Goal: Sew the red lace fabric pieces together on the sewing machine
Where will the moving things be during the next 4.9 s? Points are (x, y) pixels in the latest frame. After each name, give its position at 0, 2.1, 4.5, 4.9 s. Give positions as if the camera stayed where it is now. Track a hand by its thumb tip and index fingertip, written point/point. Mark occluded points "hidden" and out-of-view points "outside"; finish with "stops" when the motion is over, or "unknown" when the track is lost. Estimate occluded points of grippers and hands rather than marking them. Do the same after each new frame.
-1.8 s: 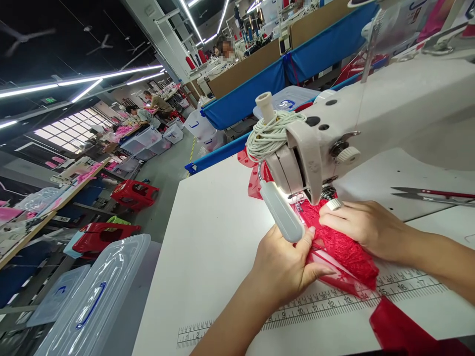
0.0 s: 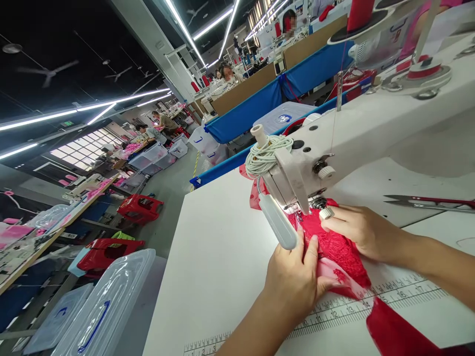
red lace fabric piece: (334, 252) (324, 227) (312, 212) (312, 212)
left hand: (343, 283)/(313, 238) (299, 229)/(306, 235) (300, 223)/(298, 231) (305, 225)/(299, 231)
right hand: (327, 224)/(339, 241) (335, 229)/(341, 231) unknown

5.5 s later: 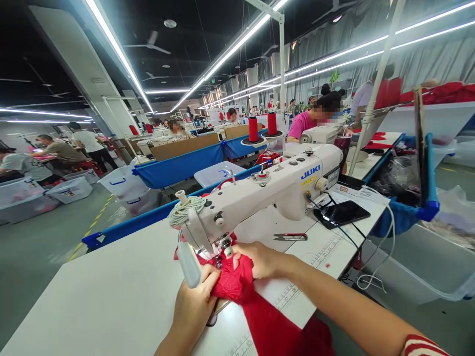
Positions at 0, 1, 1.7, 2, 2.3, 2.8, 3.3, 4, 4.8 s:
red lace fabric piece: (233, 277) (238, 286) (238, 286) (238, 283) (238, 283) (236, 284) (236, 283) (228, 271) (231, 278)
left hand: (208, 283)/(219, 281) (224, 306)/(227, 286) (250, 314)/(230, 284) (246, 308)/(227, 284) (241, 304)/(226, 281) (233, 298)/(222, 288) (215, 297)/(224, 307) (221, 286)/(218, 300) (218, 303)/(221, 312)
right hand: (239, 273)/(230, 266) (243, 268)/(244, 283) (238, 273)/(240, 283) (238, 272)/(241, 281) (243, 269)/(245, 280) (243, 272)/(240, 279) (240, 284)/(237, 291) (230, 278)/(231, 282) (250, 277)/(235, 284)

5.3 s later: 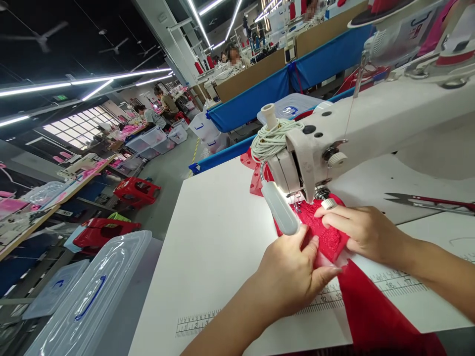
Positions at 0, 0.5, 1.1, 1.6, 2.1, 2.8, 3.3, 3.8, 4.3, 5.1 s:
red lace fabric piece: (321, 226) (318, 227) (318, 225) (315, 222) (313, 222) (311, 216) (304, 206) (308, 217) (308, 217) (305, 211)
left hand: (341, 269)/(317, 250) (338, 269)/(313, 247) (334, 262)/(311, 239) (327, 255)/(306, 226) (341, 268)/(305, 225) (298, 230)/(306, 237) (306, 225)/(307, 230) (327, 252)/(311, 246) (358, 283)/(314, 241) (340, 257)/(306, 222)
right hand: (347, 226)/(326, 231) (345, 232)/(326, 234) (341, 224)/(325, 229) (330, 218)/(323, 229) (337, 215)/(324, 226) (326, 228)/(309, 226) (315, 224)/(310, 227) unknown

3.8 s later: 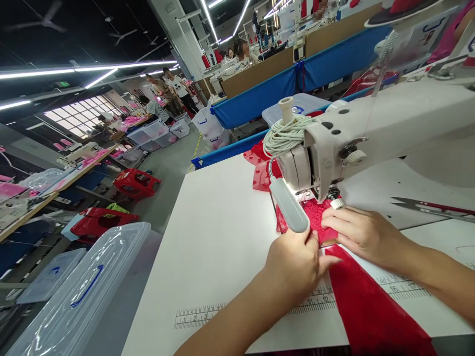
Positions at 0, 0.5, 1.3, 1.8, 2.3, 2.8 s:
red lace fabric piece: (313, 217) (312, 216) (310, 210) (305, 206) (276, 207) (274, 208)
red lace fabric piece: (367, 308) (367, 308) (367, 308) (361, 296) (358, 293) (356, 292)
left hand: (331, 252)/(314, 246) (362, 284)/(318, 241) (344, 257)/(310, 221) (362, 270)/(318, 221) (355, 262)/(316, 217) (343, 261)/(309, 219)

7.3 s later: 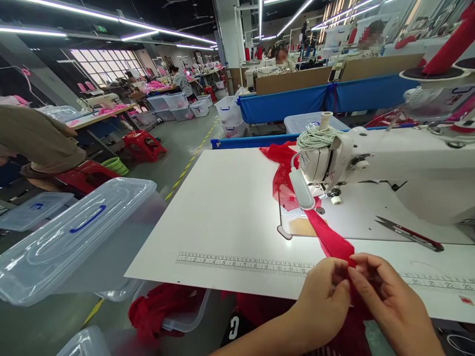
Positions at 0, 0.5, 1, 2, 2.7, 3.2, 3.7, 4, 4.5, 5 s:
red lace fabric piece: (338, 249) (351, 268) (352, 261) (335, 272) (336, 269) (336, 267) (340, 269) (337, 270) (325, 259) (322, 258)
left hand: (354, 281)/(356, 275) (350, 254)/(355, 269) (335, 264)/(341, 280) (325, 237)/(321, 249) (319, 248)/(318, 242) (314, 245)/(311, 234) (317, 239)/(316, 232) (323, 228)/(313, 230) (291, 212)/(291, 215) (305, 224)/(305, 228)
right hand: (349, 270)/(347, 262) (381, 281)/(359, 267) (365, 246)/(358, 248) (336, 243)/(334, 246) (343, 227)/(340, 228) (342, 223)/(329, 220) (321, 219)/(309, 222) (314, 225)/(309, 232) (318, 226)/(304, 226) (320, 223)/(306, 227)

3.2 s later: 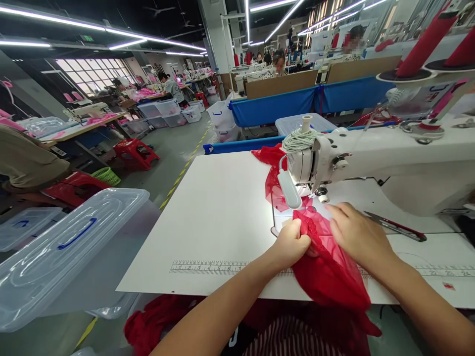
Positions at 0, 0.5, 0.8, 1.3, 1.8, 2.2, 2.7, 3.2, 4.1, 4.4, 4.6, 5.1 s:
red lace fabric piece: (329, 263) (331, 265) (329, 266) (318, 257) (315, 256) (315, 256) (314, 256) (315, 254) stops
left hand: (307, 244)/(303, 233) (309, 238)/(307, 230) (314, 226)/(305, 229) (283, 213)/(283, 215) (297, 224)/(298, 227) (289, 226)/(298, 213) (288, 227)/(299, 214) (289, 225)/(298, 213) (294, 224)/(298, 211) (310, 239)/(298, 210) (311, 238)/(298, 209) (308, 235)/(298, 212)
right hand: (332, 220)/(321, 217) (312, 217)/(301, 222) (306, 224)/(301, 231) (310, 224)/(296, 225) (311, 221)/(299, 226) (313, 219)/(296, 221) (315, 221)/(295, 216) (315, 219)/(298, 215) (314, 216)/(299, 217) (314, 216)/(298, 214) (310, 215)/(297, 213) (317, 220)/(299, 220)

